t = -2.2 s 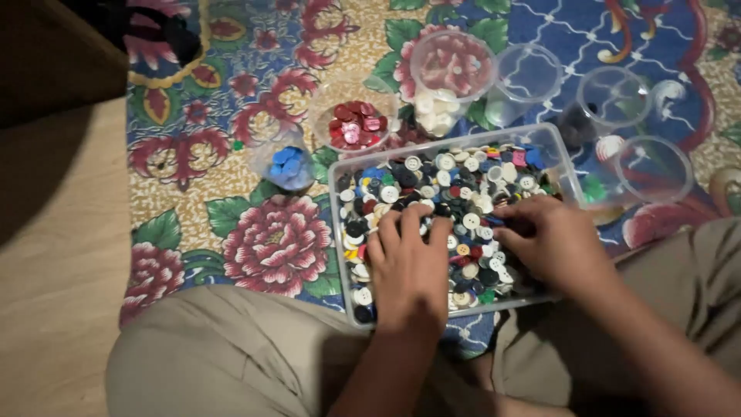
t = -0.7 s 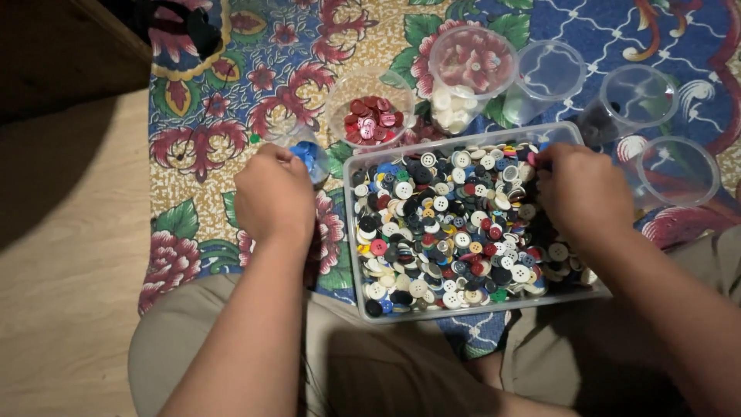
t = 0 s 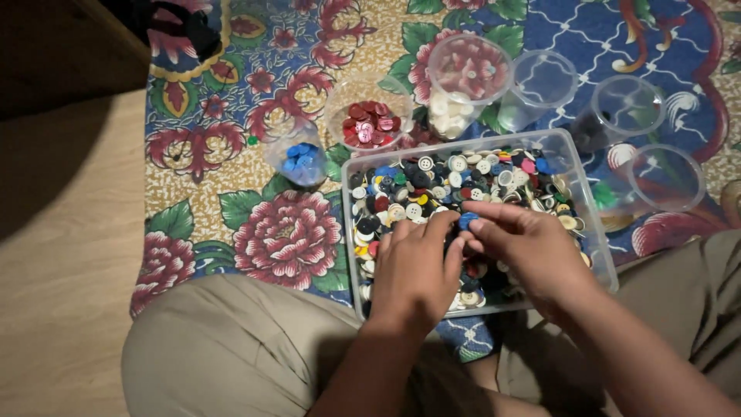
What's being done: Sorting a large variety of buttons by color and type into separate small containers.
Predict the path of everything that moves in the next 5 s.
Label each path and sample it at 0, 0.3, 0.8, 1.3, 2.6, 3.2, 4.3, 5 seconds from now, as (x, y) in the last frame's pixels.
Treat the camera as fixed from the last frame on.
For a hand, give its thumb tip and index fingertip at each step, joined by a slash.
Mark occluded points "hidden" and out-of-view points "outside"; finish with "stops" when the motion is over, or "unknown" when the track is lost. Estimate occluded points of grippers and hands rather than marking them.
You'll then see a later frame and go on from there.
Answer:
blue button: (468, 220) (455, 217) (297, 150) hidden hidden hidden hidden hidden
white button: hidden hidden hidden hidden hidden hidden (468, 180) (520, 86)
left hand: (459, 243)/(453, 219) (455, 235)/(447, 220) (296, 160)/(291, 155) (385, 193)/(375, 160) (430, 238)/(439, 205) (441, 246)/(448, 226) (437, 266)/(447, 246) (447, 296)/(449, 281)
right hand: (470, 226)/(468, 206) (470, 226)/(461, 183) (456, 232)/(452, 211) (491, 242)/(501, 209) (571, 211)/(551, 201) (516, 257)/(513, 245) (473, 185)/(473, 174) (583, 32)/(527, 54)

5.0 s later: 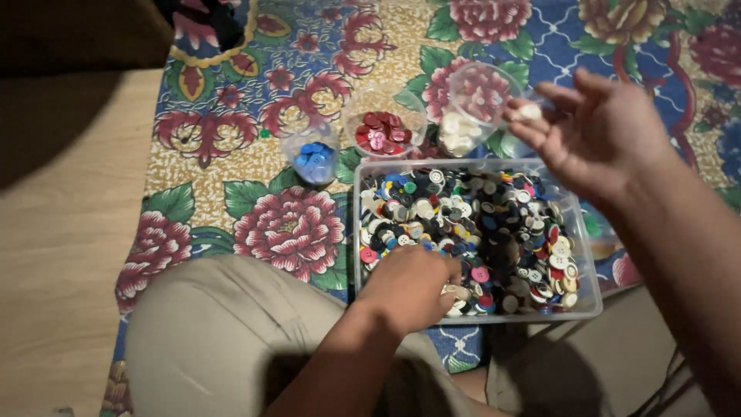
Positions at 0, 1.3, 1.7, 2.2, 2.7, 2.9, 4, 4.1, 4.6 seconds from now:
small white button: hidden hidden (515, 295) (515, 266) (467, 257) (460, 252) hidden hidden hidden
left hand: (446, 297)/(447, 283) (433, 299)/(431, 282) (436, 295)/(439, 282) (453, 268)/(459, 261) (463, 261)/(465, 252) (453, 256)/(456, 249) (483, 230)/(475, 217) (468, 249)/(465, 231) (473, 298)/(479, 260)
right hand: (590, 73)/(537, 86) (502, 301)/(469, 303) (522, 307)/(518, 289) (515, 276)/(506, 265) (478, 258)/(477, 214) (481, 259)/(479, 211) (517, 259)/(517, 225) (496, 265)/(495, 228) (514, 286)/(508, 262)

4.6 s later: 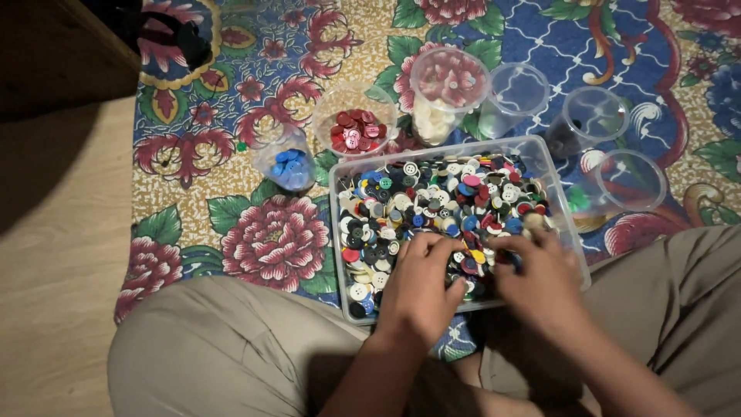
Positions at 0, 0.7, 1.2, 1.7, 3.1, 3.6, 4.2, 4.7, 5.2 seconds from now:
blue button: hidden hidden (496, 228) hidden hidden hidden (369, 196) hidden hidden
white button: hidden hidden hidden hidden hidden hidden (508, 239) (475, 219) (441, 96)
left hand: (456, 288)/(459, 248) (448, 279)/(450, 255) (469, 250)/(467, 228) (457, 225)/(463, 217) (465, 224)/(468, 217) (440, 230)/(440, 222) (360, 203)/(359, 193) (312, 197)/(294, 178) (400, 259)/(400, 231)
right hand: (501, 270)/(494, 247) (501, 236)/(511, 231) (509, 232)/(491, 217) (493, 239)/(485, 209) (576, 236)/(566, 222) (541, 262)/(539, 252) (516, 241)/(506, 239) (489, 219)/(477, 209) (478, 82)/(466, 94)

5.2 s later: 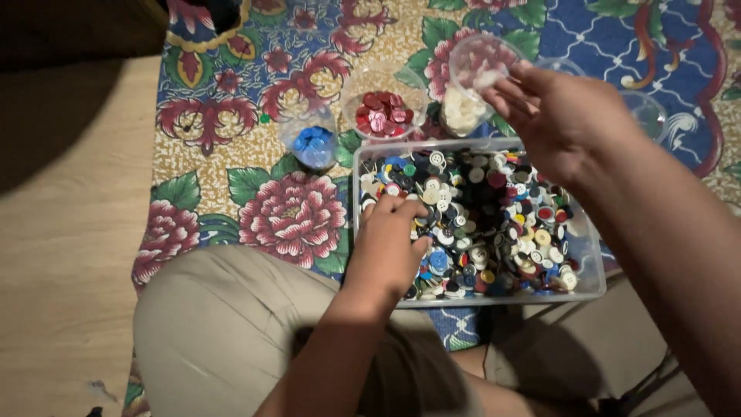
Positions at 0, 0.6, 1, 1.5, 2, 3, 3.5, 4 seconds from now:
teal-blue button: (497, 280) (497, 280) (497, 280) (519, 255) (493, 240) hidden hidden hidden
left hand: (421, 245)/(423, 217) (442, 245)/(437, 244) (426, 260)/(428, 249) (449, 258)/(448, 252) (484, 252)/(485, 240) (306, 133)/(285, 131) (402, 244)/(406, 267) (408, 265)/(408, 259)
right hand: (530, 66)/(513, 79) (501, 270)/(484, 280) (522, 246)/(517, 242) (519, 272)/(516, 261) (509, 230)/(483, 237) (527, 219)/(488, 227) (476, 278)/(440, 273) (454, 282)/(436, 276)

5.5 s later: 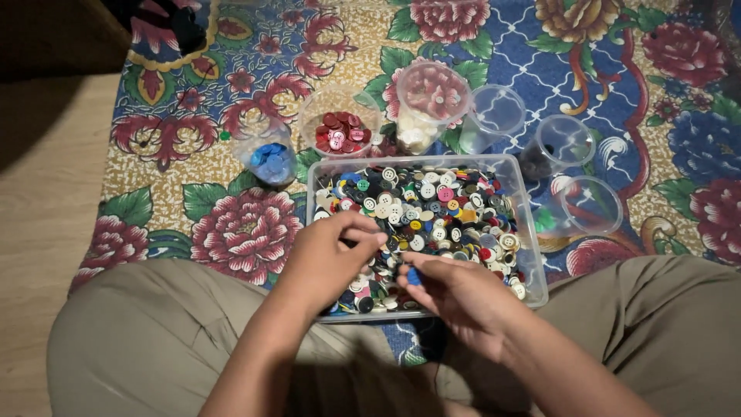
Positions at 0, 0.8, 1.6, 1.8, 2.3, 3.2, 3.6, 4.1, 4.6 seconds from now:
blue button: (413, 277) (278, 151) hidden hidden hidden hidden hidden hidden hidden
left hand: (379, 244)/(378, 238) (395, 304)/(394, 282) (387, 263)/(400, 256) (384, 241)/(389, 223) (332, 308)/(342, 300) (354, 298)/(350, 302) (360, 274)/(361, 276) (367, 235)/(376, 222) (328, 214)/(330, 205)
right hand: (424, 264)/(402, 258) (316, 137)/(303, 141) (429, 295)/(419, 310) (426, 284)/(421, 299) (383, 308)/(373, 299) (391, 292)/(385, 274) (390, 306)/(390, 303) (411, 298)/(408, 282) (358, 270)/(344, 259)

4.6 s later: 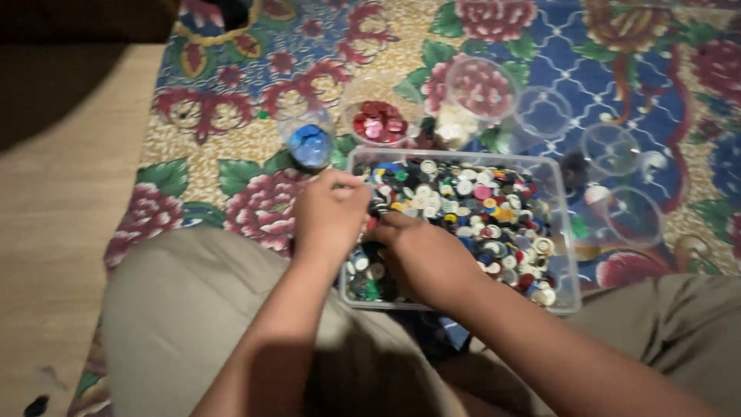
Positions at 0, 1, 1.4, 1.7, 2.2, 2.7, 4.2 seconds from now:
blue button: (412, 220) (403, 224) (435, 242) (467, 250) (457, 244) (422, 199) hidden
small white button: hidden (451, 245) (468, 243) hidden hidden hidden hidden
left hand: (362, 197)/(363, 189) (398, 225)/(397, 217) (428, 245)/(427, 232) (461, 254)/(464, 243) (446, 244)/(442, 234) (401, 207)/(405, 194) (407, 255)/(403, 265)
right hand: (388, 255)/(374, 243) (452, 257)/(445, 245) (469, 250)/(464, 246) (477, 247)/(454, 245) (479, 241)/(455, 235) (433, 191)/(424, 185) (475, 269)/(466, 268)

